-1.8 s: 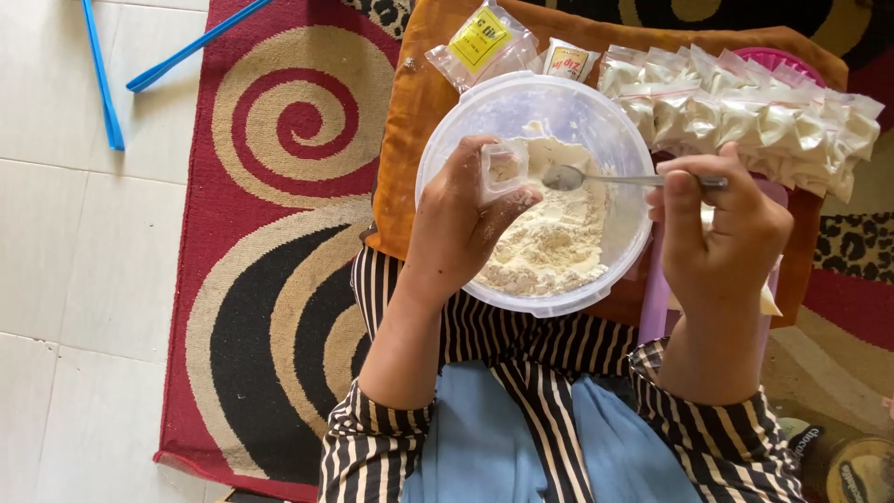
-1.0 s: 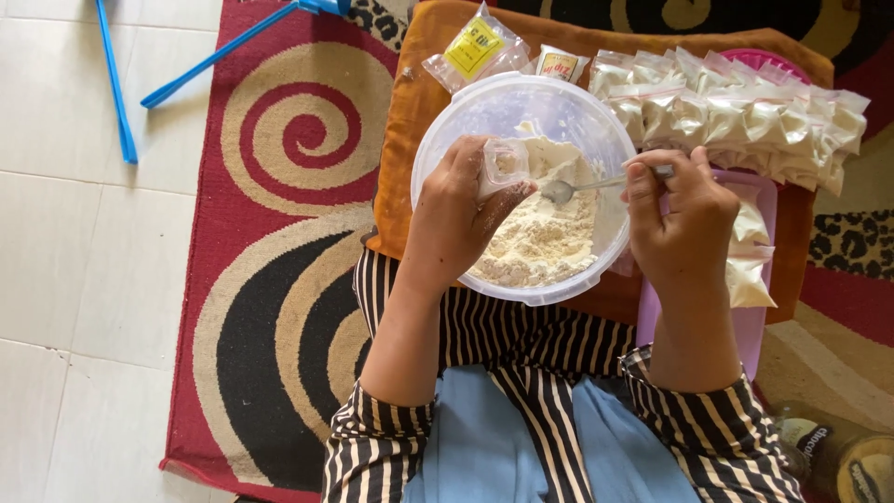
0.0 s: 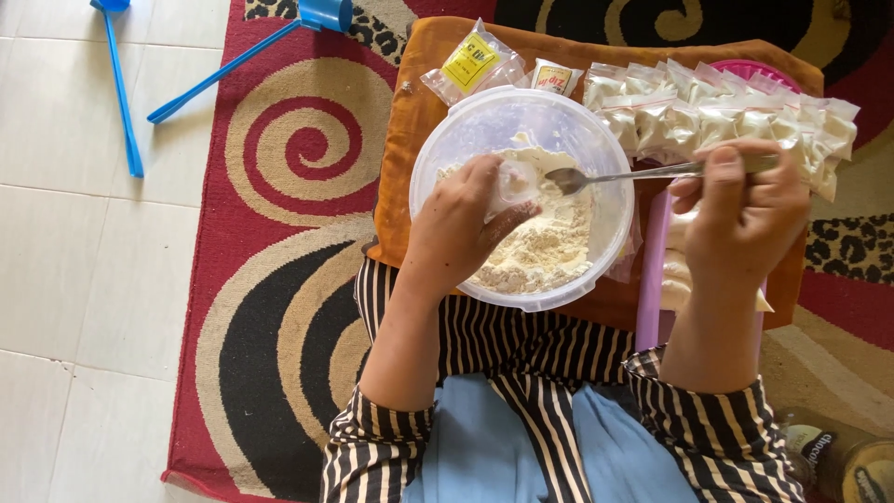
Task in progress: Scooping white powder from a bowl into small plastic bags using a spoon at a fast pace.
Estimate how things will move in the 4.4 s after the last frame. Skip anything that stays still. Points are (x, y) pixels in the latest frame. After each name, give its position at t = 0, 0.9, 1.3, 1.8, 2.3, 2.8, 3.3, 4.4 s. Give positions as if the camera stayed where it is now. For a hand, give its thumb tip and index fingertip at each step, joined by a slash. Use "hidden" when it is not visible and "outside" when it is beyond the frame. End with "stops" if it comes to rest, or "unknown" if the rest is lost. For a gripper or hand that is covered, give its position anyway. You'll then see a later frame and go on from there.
long metal spoon: (648, 173) (601, 218) (665, 188) (590, 169) (588, 174) (603, 172) (647, 166) (613, 206)
right hand: (725, 149)/(709, 162) (642, 223)/(640, 220) (764, 197)/(749, 187) (611, 153)/(616, 158) (608, 153)/(609, 159) (633, 147)/(628, 157) (714, 140)/(701, 150) (663, 206)/(656, 193)

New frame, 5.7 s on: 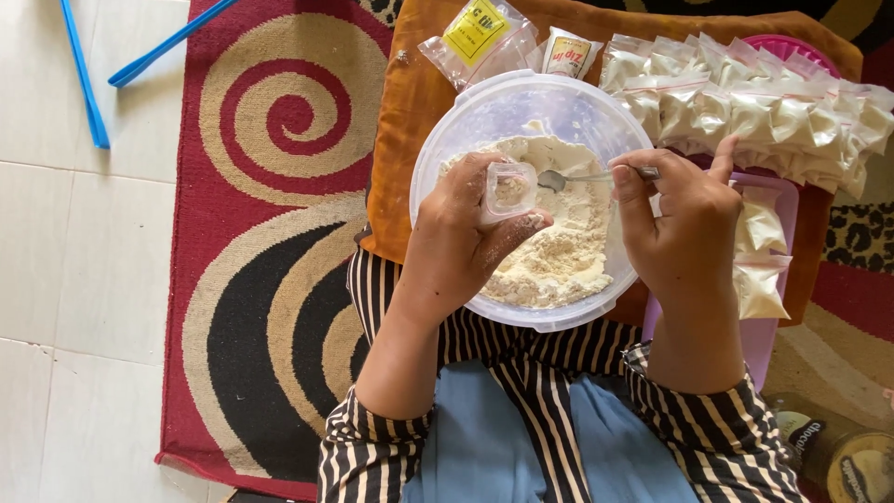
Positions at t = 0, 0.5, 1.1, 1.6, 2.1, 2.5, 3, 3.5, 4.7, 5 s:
long metal spoon: (598, 176) (622, 182) (710, 178) (643, 236) (721, 220) (658, 202) (640, 195) (667, 195) (650, 267) (722, 234)
left hand: (543, 225)/(510, 164) (544, 223)/(504, 161) (549, 228)/(502, 171) (545, 227)/(504, 168) (528, 208)/(508, 170) (538, 227)/(499, 163) (542, 230)/(504, 169) (544, 230)/(506, 173) (540, 231)/(513, 173) (532, 224)/(513, 177)
right hand: (617, 162)/(620, 169) (657, 154)/(653, 172) (858, 160)/(847, 158) (707, 244)/(700, 238) (839, 274)/(817, 259) (685, 192)/(690, 194) (673, 173)/(670, 181) (736, 166)/(723, 177) (736, 323)/(742, 321) (847, 314)/(814, 282)

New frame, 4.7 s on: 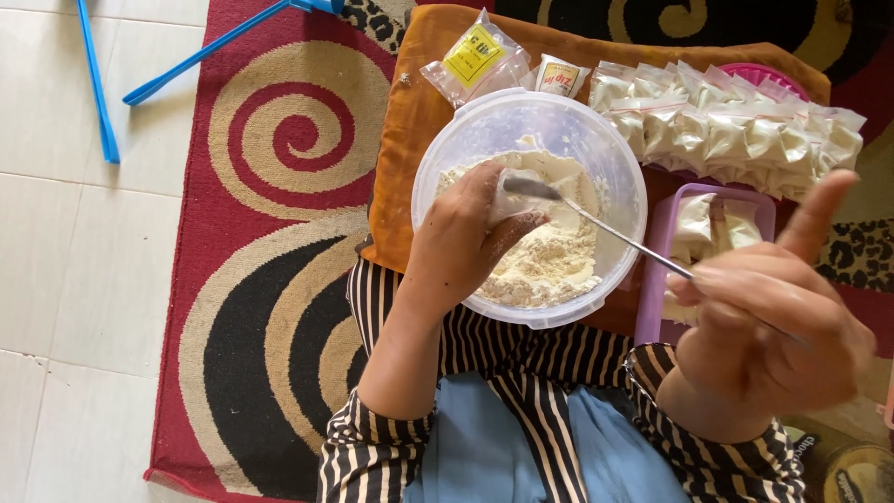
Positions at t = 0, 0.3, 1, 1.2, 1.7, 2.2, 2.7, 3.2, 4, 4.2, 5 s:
long metal spoon: (638, 246) (704, 218) (620, 183) (615, 187) (621, 190) (688, 180) (649, 217) (645, 246) (624, 191) (613, 181) (609, 190)
right hand: (715, 293)/(720, 291) (812, 283)/(785, 260) (645, 175)/(647, 178) (641, 177)/(642, 182) (653, 174)/(649, 183) (788, 162)/(779, 169) (733, 219)/(717, 208) (750, 299)/(741, 307) (650, 187)/(652, 183) (634, 179)/(635, 179) (640, 171)/(637, 182)

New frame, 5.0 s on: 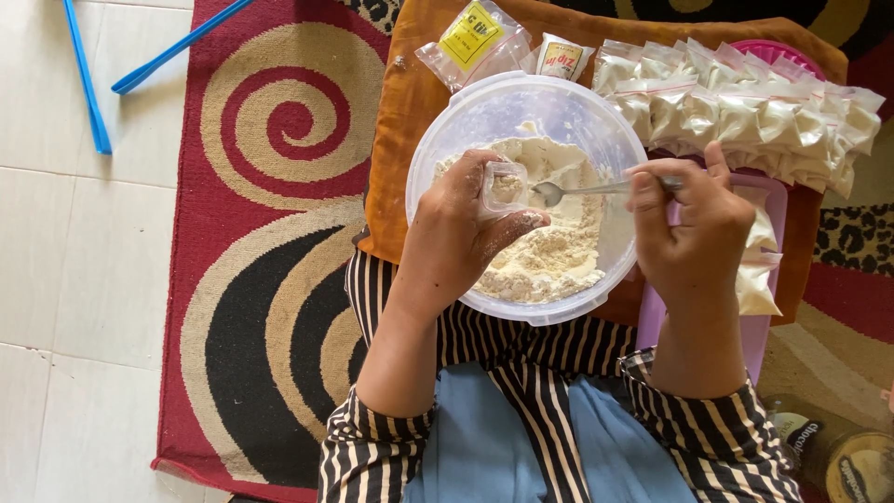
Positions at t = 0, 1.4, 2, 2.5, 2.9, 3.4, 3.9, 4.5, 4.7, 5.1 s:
long metal spoon: (608, 189) (616, 268) (624, 236) (612, 342) stops
small clear zip bag: (503, 190) (510, 194) (509, 198) (516, 194) (546, 213) (564, 237) (548, 220) (544, 217) (544, 219) (545, 228)
left hand: (542, 223)/(498, 163) (544, 226)/(500, 163) (545, 222)/(510, 180) (568, 227)/(512, 171) (551, 219)/(547, 156) (531, 223)/(546, 197) (523, 205)/(524, 202) stops
right hand: (641, 166)/(638, 178) (673, 290)/(661, 307) (637, 220)/(637, 220) (628, 284)/(666, 242) (576, 239)/(589, 236) (601, 216)/(598, 220) (578, 181)/(567, 189) (565, 179)/(563, 186) (574, 176)/(567, 185) (577, 188)/(571, 187)

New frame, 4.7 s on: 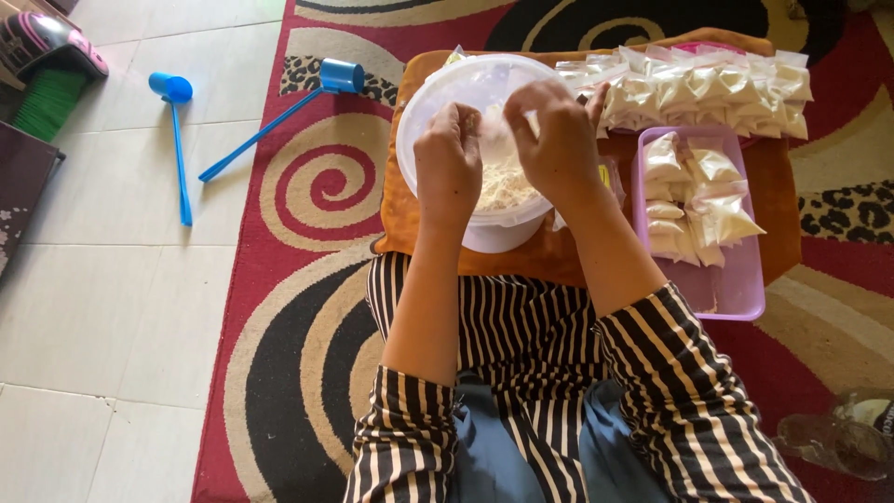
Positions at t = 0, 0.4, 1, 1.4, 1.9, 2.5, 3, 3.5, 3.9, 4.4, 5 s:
left hand: (475, 125)/(476, 124) (475, 121)/(477, 124) (473, 121)/(481, 116) (493, 134)/(492, 104) (491, 135)/(493, 103) (488, 130)/(472, 105) (485, 125)/(469, 106) (480, 123)/(465, 107) (479, 121)/(463, 106) (480, 127)/(456, 112) (477, 131)/(463, 119)
right hand: (512, 110)/(509, 117) (511, 110)/(509, 113) (506, 127)/(518, 96) (512, 126)/(522, 102) (504, 128)/(513, 92) (512, 122)/(520, 96) (522, 113)/(533, 91) (525, 106)/(539, 90) (531, 105)/(544, 91) (533, 114)/(550, 97) (516, 128)/(522, 111)

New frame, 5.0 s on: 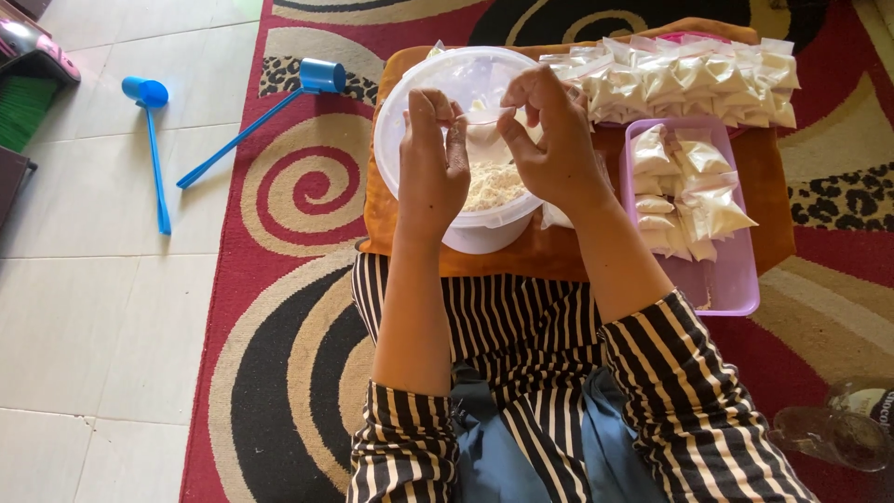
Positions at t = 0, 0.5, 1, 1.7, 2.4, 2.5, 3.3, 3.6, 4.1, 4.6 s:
left hand: (462, 127)/(447, 115) (472, 130)/(446, 111) (479, 133)/(450, 111) (467, 140)/(446, 119) (470, 143)/(452, 117) (469, 145)/(454, 118) (474, 136)/(444, 120) (474, 133)/(447, 120) (482, 142)/(456, 117) (472, 130)/(451, 121)

